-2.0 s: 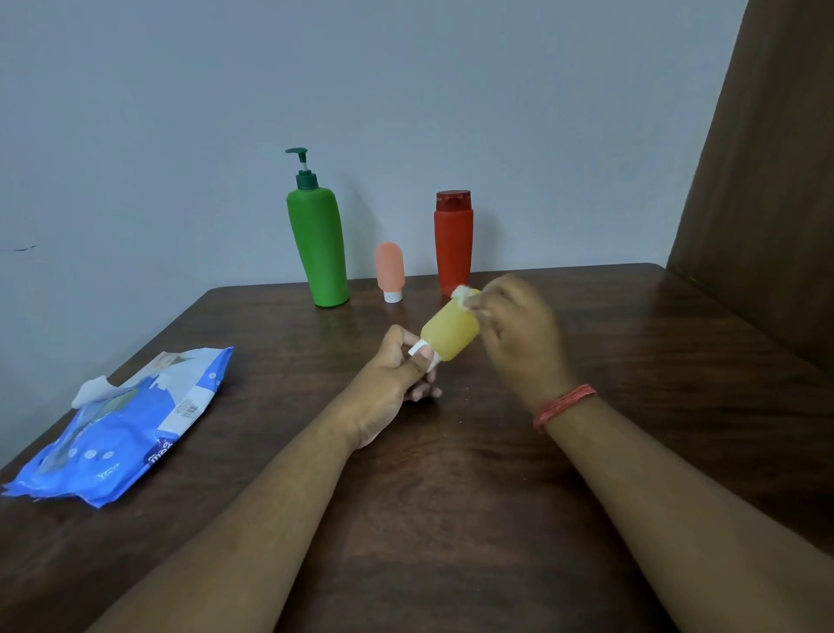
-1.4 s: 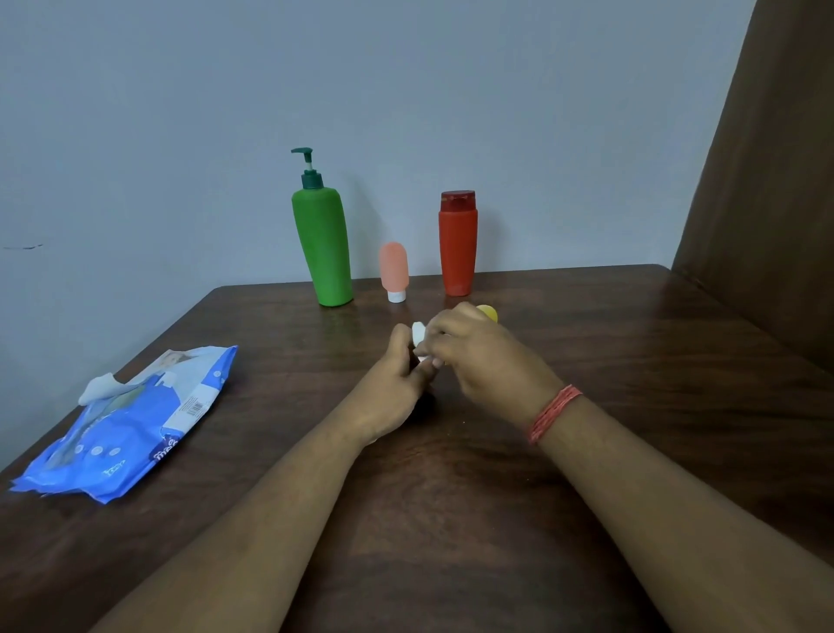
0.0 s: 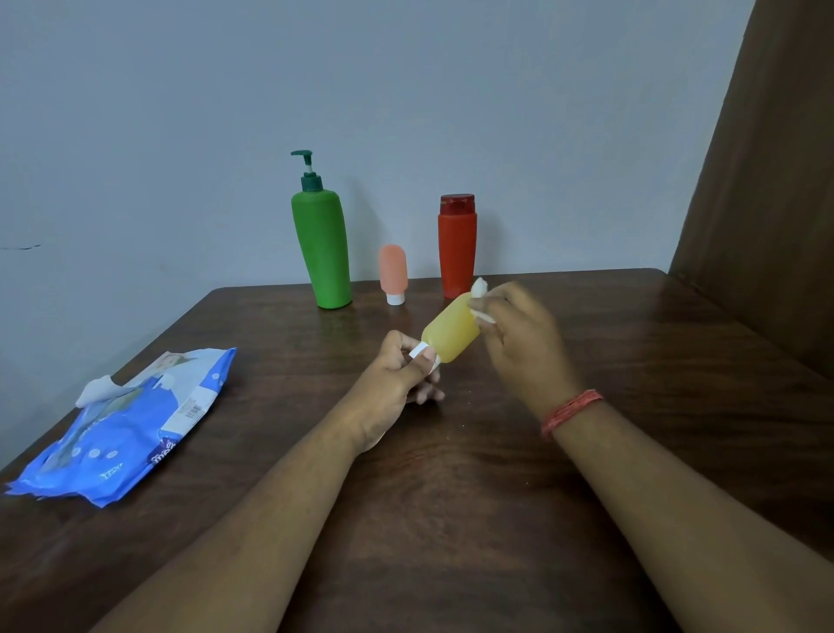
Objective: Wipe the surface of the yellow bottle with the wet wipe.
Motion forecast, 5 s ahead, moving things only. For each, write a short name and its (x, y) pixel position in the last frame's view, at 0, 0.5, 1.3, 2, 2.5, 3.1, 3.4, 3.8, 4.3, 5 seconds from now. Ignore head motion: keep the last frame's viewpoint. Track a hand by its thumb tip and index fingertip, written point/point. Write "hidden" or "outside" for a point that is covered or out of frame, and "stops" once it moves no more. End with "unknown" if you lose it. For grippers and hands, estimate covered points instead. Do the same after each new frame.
yellow squeeze bottle with white cap: (450, 330) (444, 326) (454, 327) (449, 328) (436, 311) (429, 311) (462, 327) (451, 345) (441, 317) (441, 308)
white wet wipe: (480, 301) (470, 316) (485, 309) (466, 308) (441, 329) (454, 328) (505, 291) (439, 312) (462, 326) (480, 316)
left hand: (433, 347)/(426, 355) (430, 348)/(423, 354) (436, 348)/(430, 359) (427, 341)/(426, 354) (415, 329)/(423, 343) (412, 338)/(413, 350) (440, 350)/(432, 360) (438, 355)/(427, 360) (425, 339)/(422, 349) (425, 338)/(428, 349)
right hand: (486, 322)/(474, 303) (472, 325)/(461, 307) (490, 313)/(483, 303) (487, 327)/(466, 312) (453, 343)/(444, 336) (449, 338)/(447, 329) (505, 297)/(497, 286) (454, 350)/(431, 348) (480, 332)/(449, 310) (472, 317)/(468, 312)

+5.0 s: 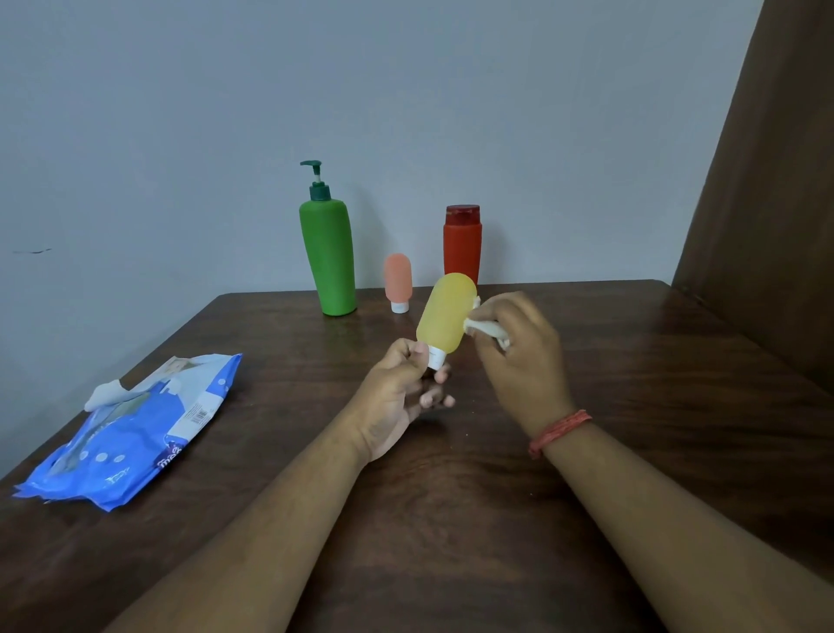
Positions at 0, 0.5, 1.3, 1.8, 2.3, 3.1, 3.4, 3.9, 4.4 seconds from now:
yellow squeeze bottle with white cap: (446, 317) (439, 320) (431, 318) (456, 330) (432, 314) (466, 334) (456, 337) (462, 341) (454, 336)
white wet wipe: (485, 326) (471, 341) (455, 369) (498, 326) (459, 360) (495, 318) (483, 328) (498, 319) (482, 336)
left hand: (430, 347)/(433, 358) (426, 351)/(429, 360) (420, 347)/(423, 361) (440, 355)/(436, 366) (420, 343)/(440, 352) (445, 353)/(465, 357) (432, 346)/(451, 358) stops
right hand: (476, 327)/(473, 321) (459, 334)/(463, 328) (442, 355)/(452, 352) (488, 309)/(498, 307) (445, 348)/(457, 348) (481, 314)/(480, 309) (472, 327)/(466, 323) (492, 321)/(482, 311) (473, 340)/(467, 329)

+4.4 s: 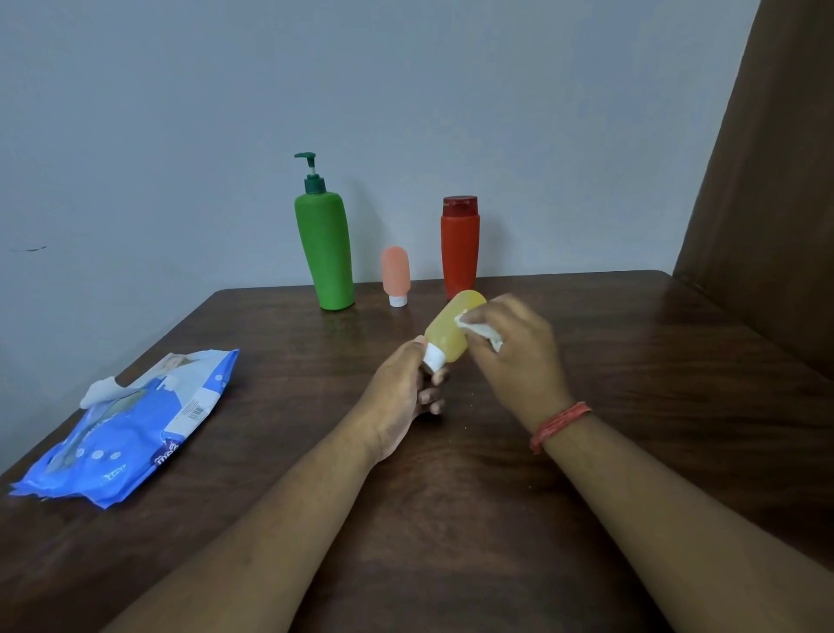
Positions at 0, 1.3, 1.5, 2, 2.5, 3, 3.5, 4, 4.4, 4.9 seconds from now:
yellow squeeze bottle with white cap: (452, 329) (441, 325) (451, 326) (439, 318) (446, 320) (450, 318) (423, 306) (420, 302) (433, 315) (438, 320)
white wet wipe: (480, 329) (476, 339) (508, 313) (461, 348) (446, 349) (441, 346) (451, 338) (445, 340) (469, 331) (478, 324)
left hand: (423, 340)/(444, 355) (411, 336)/(436, 347) (418, 338)/(446, 347) (409, 331)/(439, 342) (415, 335)/(439, 358) (418, 337)/(441, 359) (415, 342)/(441, 331) (421, 333)/(418, 339) (433, 347)/(421, 351) (436, 352)/(423, 357)
right hand: (471, 332)/(464, 322) (463, 335)/(456, 327) (492, 312)/(490, 301) (451, 348)/(443, 339) (444, 350)/(431, 335) (447, 348)/(435, 336) (446, 344)/(440, 331) (441, 344)/(435, 336) (462, 333)/(456, 325) (464, 326)/(461, 321)

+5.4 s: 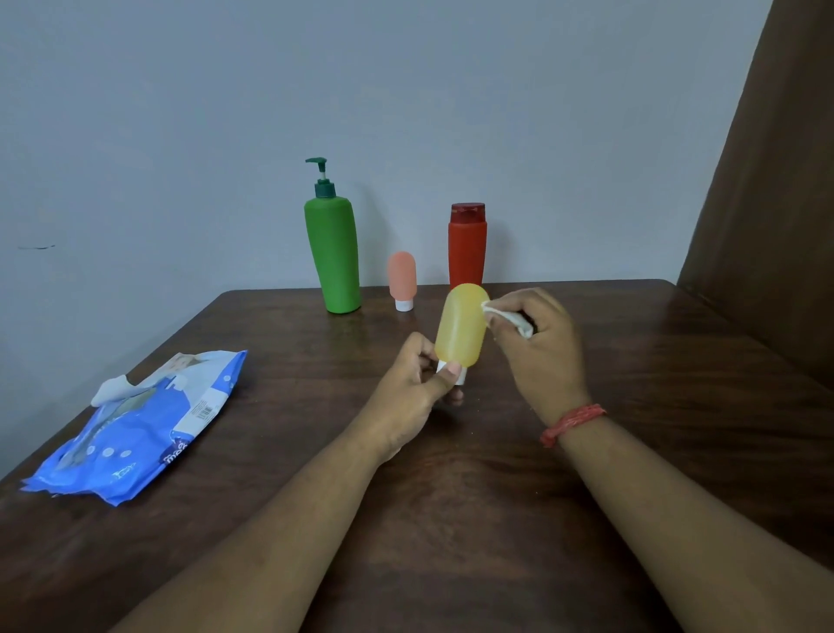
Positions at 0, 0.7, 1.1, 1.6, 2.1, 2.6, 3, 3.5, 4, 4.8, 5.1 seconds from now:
yellow squeeze bottle with white cap: (460, 330) (463, 329) (466, 334) (434, 319) (450, 330) (432, 319) (471, 339) (476, 342) (459, 353) (452, 320) (469, 327)
white wet wipe: (508, 317) (513, 313) (512, 309) (468, 351) (488, 335) (466, 353) (524, 309) (520, 320) (462, 352) (474, 334) (500, 309)
left hand: (456, 360)/(441, 365) (456, 359)/(442, 365) (456, 361)/(442, 365) (432, 347)/(420, 356) (448, 356)/(433, 364) (430, 345)/(418, 357) (462, 363)/(444, 364) (471, 371)/(451, 366) (455, 371)/(439, 362) (447, 342)/(430, 348) (462, 354)/(444, 358)
right hand: (487, 314)/(487, 311) (496, 307)/(497, 304) (501, 305)/(499, 295) (455, 347)/(457, 343) (474, 326)/(476, 325) (451, 349)/(455, 349) (509, 303)/(511, 305) (509, 314)/(505, 312) (460, 353)/(449, 348) (472, 338)/(460, 325) (502, 316)/(493, 303)

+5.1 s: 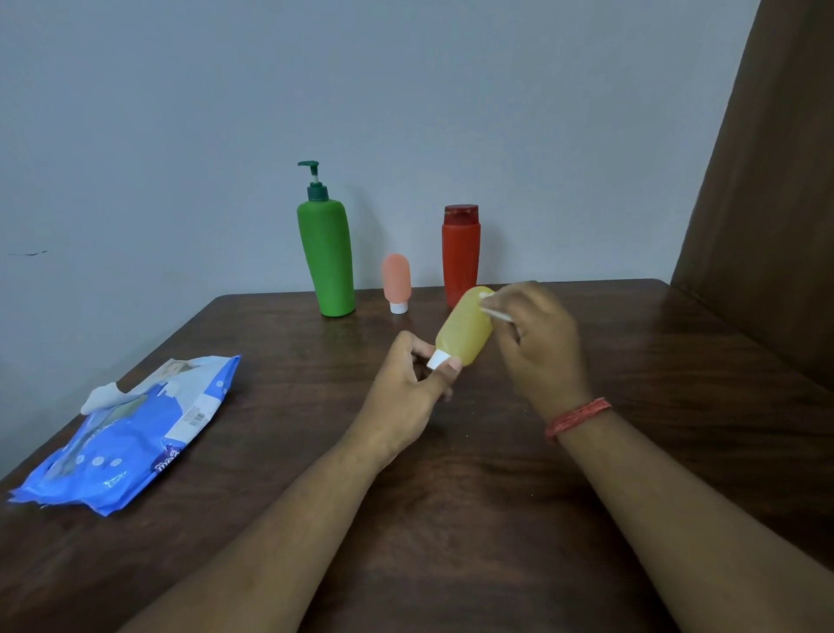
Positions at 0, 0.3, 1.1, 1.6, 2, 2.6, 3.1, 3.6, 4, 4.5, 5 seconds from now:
yellow squeeze bottle with white cap: (463, 329) (435, 313) (443, 316) (449, 323) (438, 319) (405, 319) (428, 319) (434, 319) (449, 328) (436, 326) (451, 354)
white wet wipe: (494, 311) (467, 340) (482, 344) (487, 329) (474, 334) (428, 343) (434, 345) (435, 330) (461, 322) (450, 340) (454, 328)
left hand: (456, 356)/(438, 360) (425, 340)/(417, 349) (437, 347)/(430, 358) (440, 352)/(436, 363) (432, 349)/(437, 357) (411, 353)/(414, 339) (419, 344)/(431, 343) (424, 346)/(436, 345) (433, 350)/(445, 357) (418, 346)/(433, 357) (445, 358)/(445, 364)
right hand: (496, 317)/(486, 304) (458, 344)/(451, 332) (472, 323)/(469, 321) (477, 321)/(474, 304) (464, 328)/(459, 309) (438, 353)/(424, 321) (440, 355)/(435, 335) (447, 353)/(432, 312) (471, 336)/(463, 321) (459, 345)/(456, 336) (463, 338)/(455, 330)

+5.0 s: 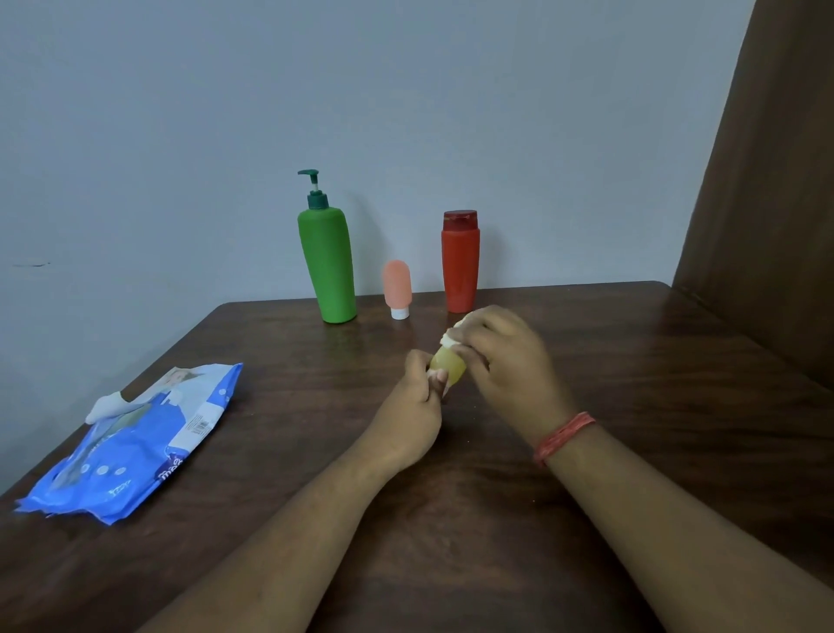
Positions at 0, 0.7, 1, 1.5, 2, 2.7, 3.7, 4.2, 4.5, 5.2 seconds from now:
yellow squeeze bottle with white cap: (451, 360) (454, 328) (439, 321) (387, 315) (403, 317) (407, 326) (438, 340) (492, 326) (523, 304) (526, 278)
white wet wipe: (453, 334) (480, 337) (457, 359) (432, 366) (445, 356) (442, 365) (519, 331) (571, 309) (602, 309) (589, 314)
left hand: (445, 364)/(445, 370) (433, 352)/(451, 357) (416, 345)/(432, 350) (412, 335)/(414, 330) (430, 342)/(427, 330) (430, 351)/(421, 338) (460, 374)/(441, 360) (508, 355)/(478, 333) (534, 331)/(510, 312) (533, 301)/(513, 290)
right hand: (462, 344)/(454, 336) (477, 329)/(465, 323) (459, 346)/(446, 346) (438, 356)/(431, 355) (447, 357)/(443, 351) (442, 359)/(437, 351) (521, 326)/(524, 316) (576, 300)/(583, 299) (608, 301)/(618, 299) (595, 306)/(606, 304)

